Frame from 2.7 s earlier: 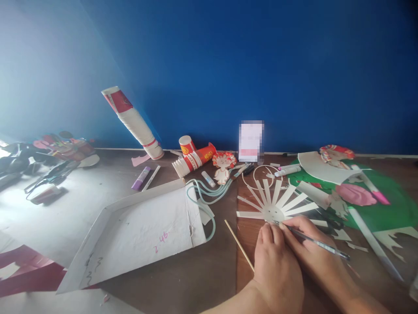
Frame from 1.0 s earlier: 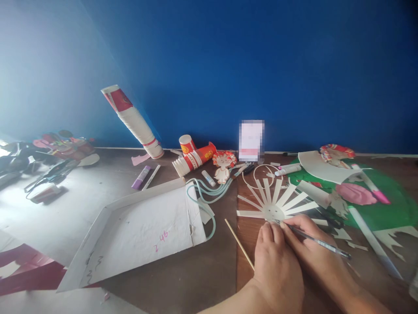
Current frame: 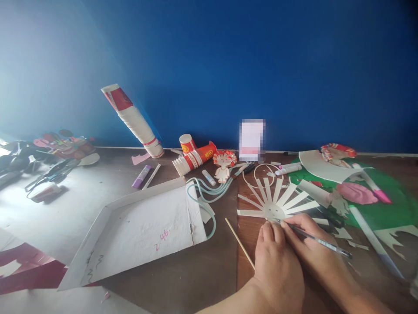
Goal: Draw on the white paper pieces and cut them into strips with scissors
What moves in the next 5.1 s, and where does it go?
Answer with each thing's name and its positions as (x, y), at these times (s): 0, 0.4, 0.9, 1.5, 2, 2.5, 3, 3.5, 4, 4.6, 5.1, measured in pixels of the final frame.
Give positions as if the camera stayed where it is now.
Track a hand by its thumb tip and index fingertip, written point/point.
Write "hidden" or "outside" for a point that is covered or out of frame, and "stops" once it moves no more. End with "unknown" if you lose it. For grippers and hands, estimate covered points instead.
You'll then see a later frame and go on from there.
white paper cup cut into radiating strips: (274, 212) (274, 212) (274, 212) (273, 212) (274, 212) (273, 212) (274, 213) (274, 213) (273, 213) (282, 203) (284, 210)
black ink pen: (317, 241) (322, 242) (319, 241) (318, 241) (318, 241) (318, 240) (317, 241) (337, 246) (328, 224) (359, 238) (368, 242)
left hand: (293, 254)/(284, 225) (293, 253)/(285, 224) (293, 252)/(284, 224) (293, 256)/(284, 226) (292, 254)/(284, 225) (292, 254)/(284, 225) (291, 253)/(284, 225) (288, 252)/(282, 229) (283, 254)/(277, 241) (279, 231)/(281, 235) (286, 221)/(278, 219)
right hand: (283, 223)/(285, 226) (285, 223)/(286, 225) (283, 224)/(284, 226) (284, 224)/(284, 226) (283, 224)/(285, 227) (283, 224)/(285, 226) (283, 223)/(285, 226) (298, 220)/(297, 216) (300, 204)/(311, 197) (319, 201)/(319, 197) (321, 203)/(321, 195)

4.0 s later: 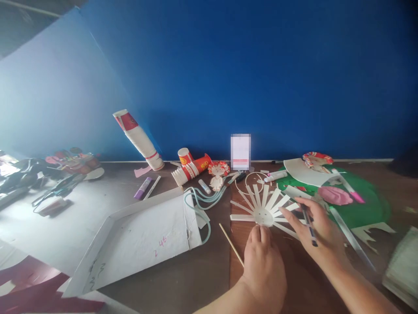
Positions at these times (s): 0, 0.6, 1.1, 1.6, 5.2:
white paper cup cut into radiating strips: (264, 217) (268, 206) (269, 212) (251, 203) (257, 192)
black ink pen: (309, 224) (331, 234) (339, 236) (293, 203) hidden
left hand: (274, 257)/(268, 245) (267, 233)/(270, 237) (270, 221)/(264, 221) (251, 209)/(251, 211) (256, 191)/(250, 201)
right hand: (284, 207)/(295, 201) (297, 202)/(299, 200) stops

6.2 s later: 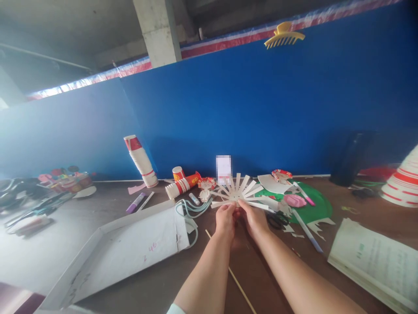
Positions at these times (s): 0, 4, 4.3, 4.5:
white paper cup cut into radiating strips: (236, 198) (231, 194) stops
black ink pen: hidden (265, 208) (272, 207) (257, 219)
right hand: (238, 198)/(239, 197) (250, 194)/(249, 195) (260, 192)/(266, 187) (247, 199)/(245, 190)

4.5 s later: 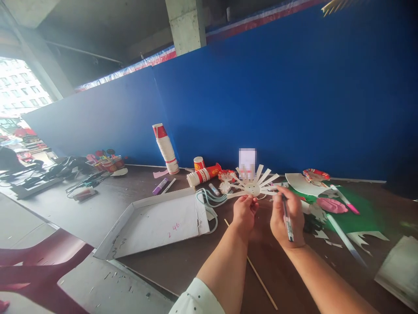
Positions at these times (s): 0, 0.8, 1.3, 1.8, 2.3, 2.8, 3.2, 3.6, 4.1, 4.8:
black ink pen: (287, 218) (280, 210) (279, 210) (279, 210) (279, 210) (292, 202) hidden hidden hidden hidden
right hand: (276, 196)/(274, 186) (260, 197)/(262, 196) (259, 197)/(261, 198) (259, 197)/(262, 198) (260, 197)/(263, 198) (265, 194)/(268, 207) (270, 198)/(272, 201) (267, 197)/(273, 200) stops

